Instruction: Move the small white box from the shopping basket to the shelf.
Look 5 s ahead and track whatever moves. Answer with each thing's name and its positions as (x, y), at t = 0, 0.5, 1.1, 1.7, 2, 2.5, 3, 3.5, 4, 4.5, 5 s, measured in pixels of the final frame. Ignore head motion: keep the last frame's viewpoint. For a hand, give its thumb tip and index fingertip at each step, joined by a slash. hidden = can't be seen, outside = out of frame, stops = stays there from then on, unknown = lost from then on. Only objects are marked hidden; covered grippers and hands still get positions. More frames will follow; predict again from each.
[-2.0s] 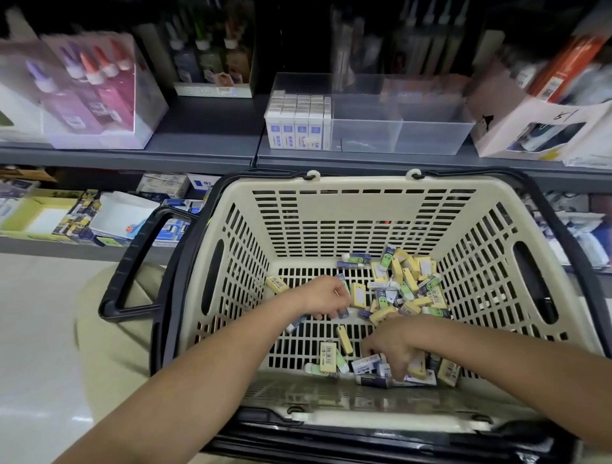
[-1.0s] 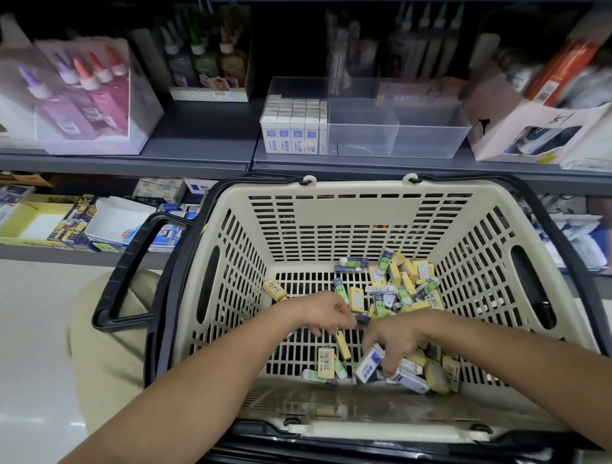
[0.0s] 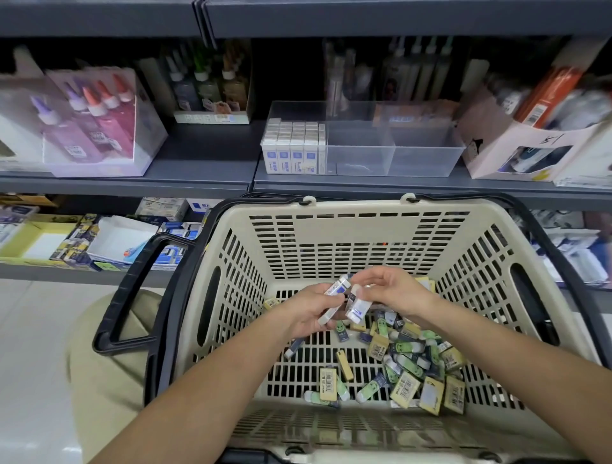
small white box with blue label: (360, 308) (358, 289) (353, 273) (358, 243) (331, 174) (295, 100) (277, 118) stops
small white box with blue label: (338, 287) (330, 278) (330, 261) (324, 231) (279, 157) (244, 137) (247, 141) (252, 139) (287, 89) (280, 120) (275, 115)
small white box with blue label: (328, 314) (323, 305) (328, 292) (321, 267) (288, 183) (257, 160) (259, 161) (260, 168) (251, 143) (248, 141) (255, 143)
left hand: (345, 299)/(352, 294) (343, 278)/(346, 283) (350, 275)/(344, 272) (338, 234)/(337, 237) (292, 159)/(294, 164) (254, 144)/(260, 145) (256, 150)/(263, 147) (253, 148)/(271, 143) (255, 146)/(254, 126) (238, 135)/(244, 117) (248, 142)/(243, 123)
right hand: (353, 292)/(349, 281) (359, 278)/(362, 273) (359, 275)/(356, 266) (362, 235)/(358, 225) (343, 164)/(337, 160) (302, 96)/(299, 91) (277, 108)/(275, 111) (257, 124)/(252, 126) (292, 74)/(293, 86) (281, 110)/(281, 116) (244, 128)/(246, 129)

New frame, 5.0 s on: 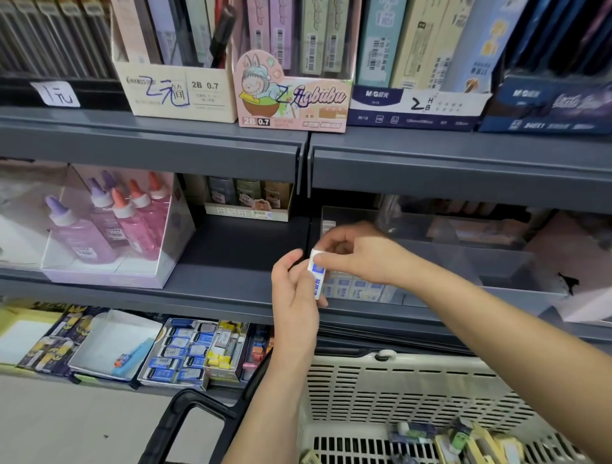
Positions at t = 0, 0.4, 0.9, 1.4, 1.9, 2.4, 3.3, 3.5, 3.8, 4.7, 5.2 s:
small white box with blue label: (317, 274) (345, 206) (329, 221) stops
small white box with blue label: hidden hidden hidden hidden hidden outside outside outside (427, 460) outside (357, 441)
small white box with blue label: hidden hidden hidden hidden hidden outside outside (382, 445) (398, 424) (412, 445) hidden
left hand: (305, 269)/(304, 249) (326, 278)/(315, 258) (322, 279)/(312, 258) (336, 297)/(339, 282) (440, 458)/(428, 431) outside/(396, 454) outside (375, 452)/(369, 423) (392, 425)/(387, 397) (414, 437)/(418, 446) (381, 442)/(374, 443)
right hand: (307, 259)/(310, 260) (351, 193)/(354, 201) (333, 215)/(327, 216) (443, 324)/(432, 312) outside/(499, 462) outside/(448, 460) outside outside/(425, 461) (433, 446)/(421, 431) (426, 443)/(429, 435) outside

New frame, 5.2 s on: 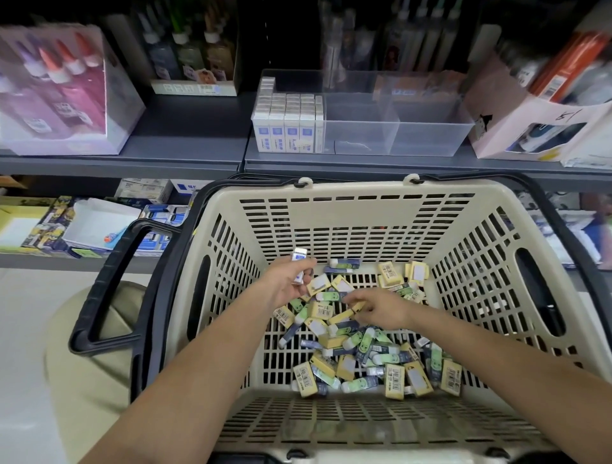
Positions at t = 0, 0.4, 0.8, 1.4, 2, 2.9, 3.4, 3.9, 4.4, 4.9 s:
small white box with blue label: hidden hidden hidden (404, 389) (404, 389) (404, 389) (395, 394) (352, 319) (334, 275) (305, 247)
small white box with blue label: (422, 342) (422, 342) (422, 342) (422, 342) (386, 333) (342, 336) (339, 337) (343, 332) (324, 285) (286, 258)
small white box with blue label: (299, 265) (304, 273) (305, 272) (308, 273) (313, 279) (346, 302) (346, 303) (346, 296) (330, 257) (303, 224)
small white box with blue label: hidden hidden hidden hidden hidden (340, 297) (340, 297) (338, 291) (318, 255) (293, 219)
left hand: (319, 265)/(314, 266) (321, 275)/(316, 273) (322, 275)/(317, 274) (325, 276)/(321, 274) (330, 282)/(326, 278) (358, 317)/(351, 306) (359, 319)/(340, 295) (367, 311)/(362, 306) (349, 267)/(338, 265) (319, 237)/(311, 228)
right hand: (354, 313)/(339, 296) (345, 381)/(331, 312) (375, 301)/(388, 274) (374, 312)/(382, 320) (381, 338)/(390, 317) (408, 370)/(404, 369) (410, 394)/(399, 388) (364, 307)/(360, 301) (407, 294)/(401, 268) (386, 292)/(375, 274)

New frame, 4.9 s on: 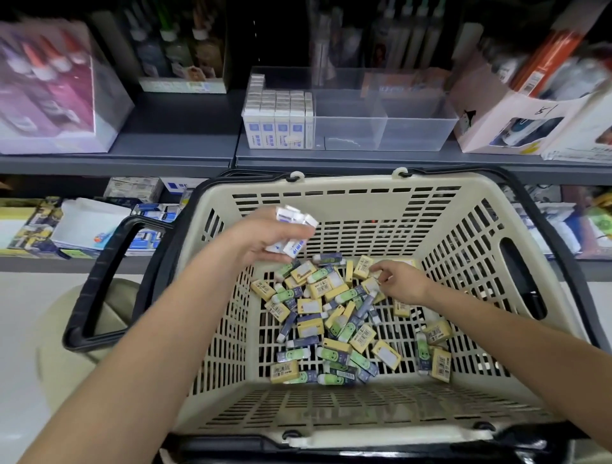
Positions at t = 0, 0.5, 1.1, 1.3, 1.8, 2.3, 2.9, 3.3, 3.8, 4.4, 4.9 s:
small white box with blue label: (297, 241) (272, 229) (305, 184) (303, 169) (286, 73) (259, 71) stops
small white box with blue label: (278, 245) (253, 239) (281, 202) (290, 185) (253, 140) (249, 138) (257, 130) (261, 105) (282, 75) (266, 87) (268, 88)
small white box with blue label: (295, 218) (256, 210) (279, 178) (273, 182) (235, 127) (232, 128) (232, 130) (233, 129) (231, 134) (237, 120) (255, 84)
small white box with blue label: (285, 213) (246, 210) (283, 171) (277, 164) (232, 123) (230, 126) (234, 122) (232, 120) (225, 123) (225, 130) (220, 129)
left hand: (311, 230)/(303, 222) (283, 214)/(276, 211) (305, 166)/(313, 178) (299, 160)/(310, 168) (254, 125)/(247, 118) (248, 124)/(245, 120) (252, 115)/(248, 118) (252, 113)/(250, 118) (243, 130)/(240, 119) (239, 119)/(239, 108) (228, 108)/(237, 107)
right hand: (378, 285)/(367, 268) (328, 315)/(315, 296) (305, 177)/(303, 167) (302, 161)/(299, 151) (294, 62)/(294, 60) (264, 65)/(264, 65) (239, 96)/(245, 105) (254, 82)/(252, 86) (276, 56)/(275, 60) (253, 70)/(257, 81) (258, 59)/(256, 62)

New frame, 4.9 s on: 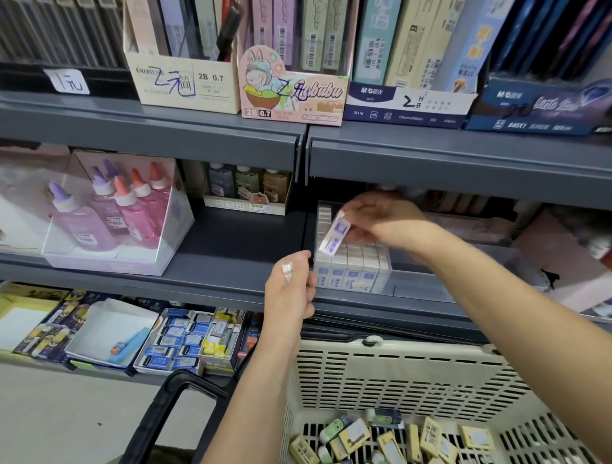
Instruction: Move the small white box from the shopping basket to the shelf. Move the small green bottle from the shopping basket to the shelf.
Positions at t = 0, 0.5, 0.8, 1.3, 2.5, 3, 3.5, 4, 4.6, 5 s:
small white box with blue label: (335, 235) (340, 220) (338, 225) hidden (339, 224) stops
small white box with blue label: (288, 271) (305, 260) (307, 264) (315, 254) (339, 219) stops
bunch of small green and navy bottles: hidden hidden hidden hidden hidden hidden (359, 434) (310, 448) (313, 435) (311, 446)
left hand: (304, 256)/(312, 253) (303, 264)/(312, 253) (298, 267)/(305, 249) (307, 254)/(322, 254) (315, 275)/(319, 258) (365, 400)/(368, 405) (358, 436)/(355, 440) (328, 446)/(328, 451) (327, 429)/(326, 430) (333, 450)/(325, 439)
right hand: (341, 212)/(338, 216) (342, 215)/(337, 218) (342, 208)/(335, 214) (320, 237)/(315, 236) (366, 214)/(350, 207) (403, 435)/(397, 434) (361, 456)/(364, 457) (348, 461)/(355, 461) outside outside

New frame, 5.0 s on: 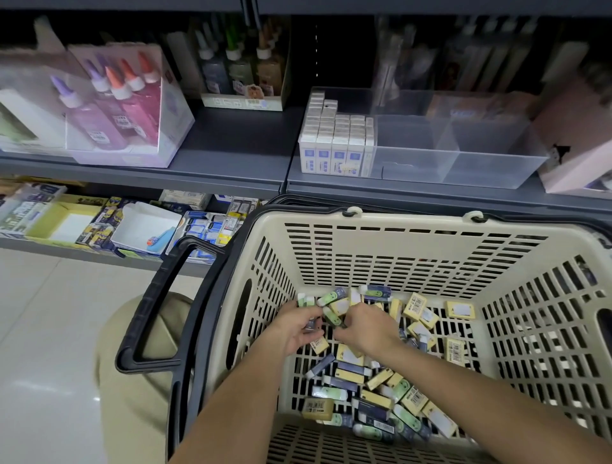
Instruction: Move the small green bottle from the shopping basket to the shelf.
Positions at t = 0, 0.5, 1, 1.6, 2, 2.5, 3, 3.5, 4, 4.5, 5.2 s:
bunch of small green and navy bottles: (307, 308) (317, 313) (328, 314) (326, 314) (326, 312) (338, 314) (346, 266) (332, 183) (330, 167) (347, 166) (342, 167)
small green and navy bottle: (376, 292) (376, 292) (376, 292) (371, 299) (378, 306) (366, 307) (393, 241) (404, 143) (380, 157) stops
small green and navy bottle: hidden hidden (343, 307) (340, 307) (338, 305) (355, 318) (373, 267) (358, 186) (354, 168) (374, 165) (384, 143)
left hand: (325, 311)/(320, 305) (333, 315)/(327, 306) (348, 309)/(344, 304) (349, 306)/(340, 301) (348, 302)/(338, 298) (365, 313)/(359, 307) (376, 270)/(366, 256) (362, 185)/(350, 166) (355, 164)/(344, 150) (376, 165)/(365, 152) (365, 161)/(359, 152)
right hand: (335, 327)/(351, 338) (367, 317)/(351, 313) (345, 317)/(351, 319) (396, 306)/(385, 292) (386, 304)/(385, 303) (372, 301)/(357, 293) (393, 250)/(386, 240) (404, 145)/(411, 130) (381, 151)/(382, 148) (373, 146)/(368, 147) (376, 130)/(391, 132)

